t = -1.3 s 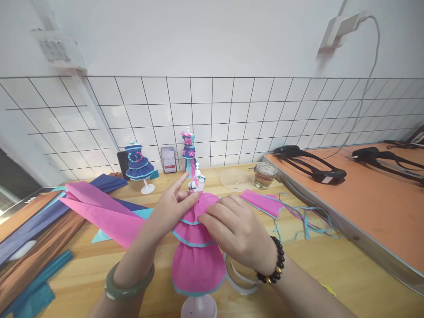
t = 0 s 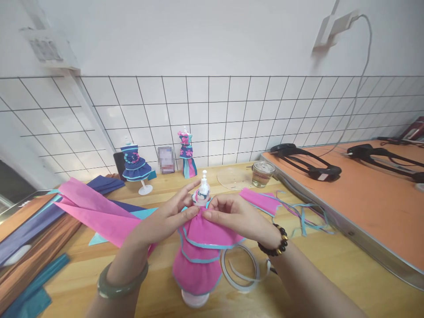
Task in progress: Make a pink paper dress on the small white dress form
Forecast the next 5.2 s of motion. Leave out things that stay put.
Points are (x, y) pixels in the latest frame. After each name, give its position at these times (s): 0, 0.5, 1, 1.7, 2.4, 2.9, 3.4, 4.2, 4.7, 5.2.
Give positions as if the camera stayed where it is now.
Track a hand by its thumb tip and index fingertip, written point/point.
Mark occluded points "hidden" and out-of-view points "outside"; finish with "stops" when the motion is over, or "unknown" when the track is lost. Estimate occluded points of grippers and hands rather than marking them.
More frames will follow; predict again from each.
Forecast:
white dress form with pink tiered paper dress: (199, 244) (198, 240) (196, 238) (195, 238) (197, 238) (197, 235) (195, 237) (189, 232) (193, 244) (193, 241)
left hand: (197, 206)/(199, 181) (200, 207)/(201, 178) (198, 208)/(202, 182) (197, 209)/(202, 181) (199, 209)/(205, 183) (200, 202)/(202, 183) (196, 192)/(193, 179) (192, 192)/(182, 168) (193, 204)/(193, 175) (196, 206)/(201, 188)
right hand: (203, 213)/(210, 221) (206, 210)/(212, 219) (205, 212)/(209, 220) (205, 214)/(201, 220) (205, 210)/(205, 215) (207, 206)/(207, 206) (202, 217)/(198, 221) (208, 222)/(202, 218) (205, 210)/(212, 222) (203, 222)/(218, 220)

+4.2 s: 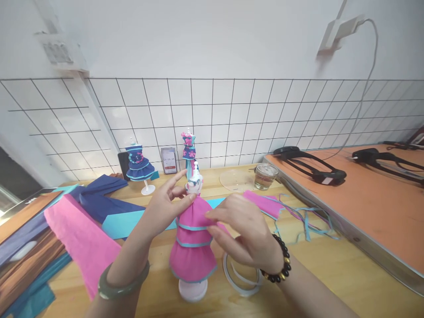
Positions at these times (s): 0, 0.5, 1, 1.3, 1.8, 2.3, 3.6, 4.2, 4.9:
white dress form with pink tiered paper dress: (193, 233) (197, 245) (197, 242) (198, 244) (199, 246) (198, 244) (197, 245) (200, 247) (203, 245)
left hand: (196, 193)/(186, 169) (197, 205)/(197, 177) (200, 207)/(205, 190) (202, 208)/(209, 189) (207, 213)/(210, 190) (203, 207)/(207, 188) (205, 211)/(211, 195) (206, 210)/(216, 200) (205, 206)/(204, 179)
right hand: (213, 223)/(206, 219) (210, 211)/(216, 224) (207, 223)/(222, 222) (205, 214)/(212, 223) (209, 214)/(214, 225) (211, 213)/(210, 222) (210, 213)/(207, 218) (210, 212)/(211, 216) (210, 210)/(217, 212)

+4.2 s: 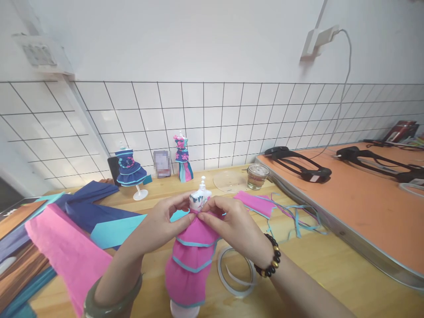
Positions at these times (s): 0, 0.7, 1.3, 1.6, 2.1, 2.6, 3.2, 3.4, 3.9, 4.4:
white dress form with pink tiered paper dress: (191, 252) (195, 249) (194, 247) (193, 245) (197, 242) (197, 241) (198, 242) (198, 241) (188, 237) (189, 244)
left hand: (197, 214)/(207, 203) (196, 210)/(196, 182) (195, 212)/(192, 179) (195, 211)/(192, 177) (195, 210)/(189, 177) (195, 210)/(191, 179) (195, 212)/(193, 180) (197, 211)/(193, 180) (193, 199)/(184, 177) (188, 200)/(188, 197)
right hand: (202, 215)/(202, 219) (202, 213)/(208, 215) (203, 214)/(208, 215) (202, 225)/(217, 230) (203, 217)/(210, 230) (204, 215)/(203, 224) (203, 213)/(205, 219) (203, 211)/(206, 216) (202, 212)/(200, 203) (196, 223)/(190, 227)

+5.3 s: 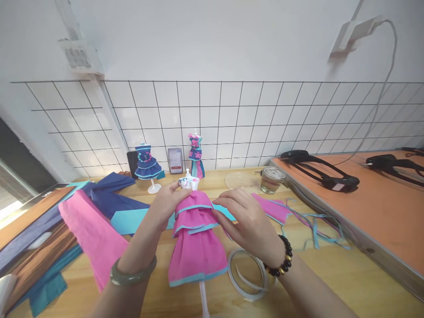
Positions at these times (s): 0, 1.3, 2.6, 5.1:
white dress form with pink tiered paper dress: (196, 234) (211, 232) (214, 235) (245, 293)
left hand: (195, 189)/(192, 191) (214, 201)/(201, 169) (214, 206)/(220, 196) (253, 244)/(264, 246)
right hand: (217, 211)/(212, 208) (224, 202)/(223, 183) (224, 208)/(220, 179) (327, 294)/(309, 279)

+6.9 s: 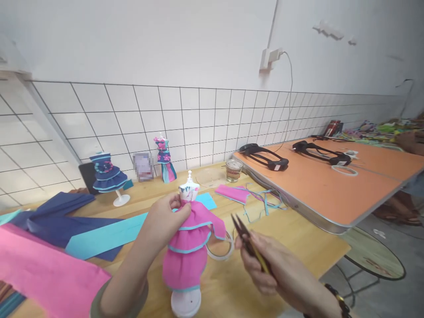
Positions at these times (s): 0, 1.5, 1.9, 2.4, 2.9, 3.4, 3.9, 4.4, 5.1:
white dress form with pink tiered paper dress: (187, 242) (186, 236) (188, 237) (188, 237) (190, 236) (190, 236) (194, 237) stops
black and yellow thread snips: (250, 245) (214, 251) (215, 248) (214, 246) (212, 243) (212, 239) (215, 237) stops
left hand: (191, 206)/(192, 206) (184, 200)/(183, 202) (185, 203)/(185, 204) (186, 201)/(183, 205) (188, 201)/(186, 203) (188, 201)/(187, 201) (192, 203)/(191, 201) (196, 202)/(193, 202) (197, 202)/(195, 202)
right hand: (247, 231)/(238, 247) (209, 226)/(200, 249) (212, 221)/(197, 243) (211, 217)/(196, 242) (207, 221)/(201, 244) (210, 220)/(200, 243) (213, 216)/(202, 241) stops

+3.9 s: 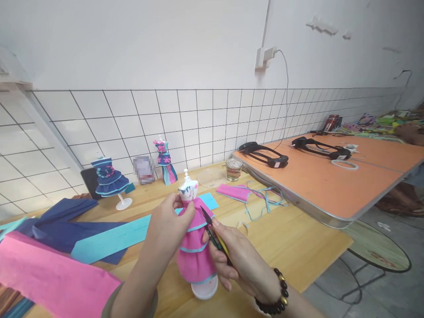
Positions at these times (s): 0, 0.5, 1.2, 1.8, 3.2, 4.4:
white dress form with pink tiered paper dress: (196, 237) (198, 238) (198, 237) (183, 244) (189, 245) (188, 231)
black and yellow thread snips: (216, 235) (215, 235) (217, 233) (234, 227) (246, 233) (246, 205)
left hand: (193, 203)/(192, 201) (196, 202)/(194, 202) (197, 202)/(196, 202) (188, 202)/(189, 198) (207, 218)/(212, 210) (210, 222)/(222, 213)
right hand: (214, 215)/(204, 239) (212, 217)/(206, 240) (213, 215)/(205, 238) (235, 214)/(222, 233) (237, 252)/(240, 246) (232, 212)/(240, 216)

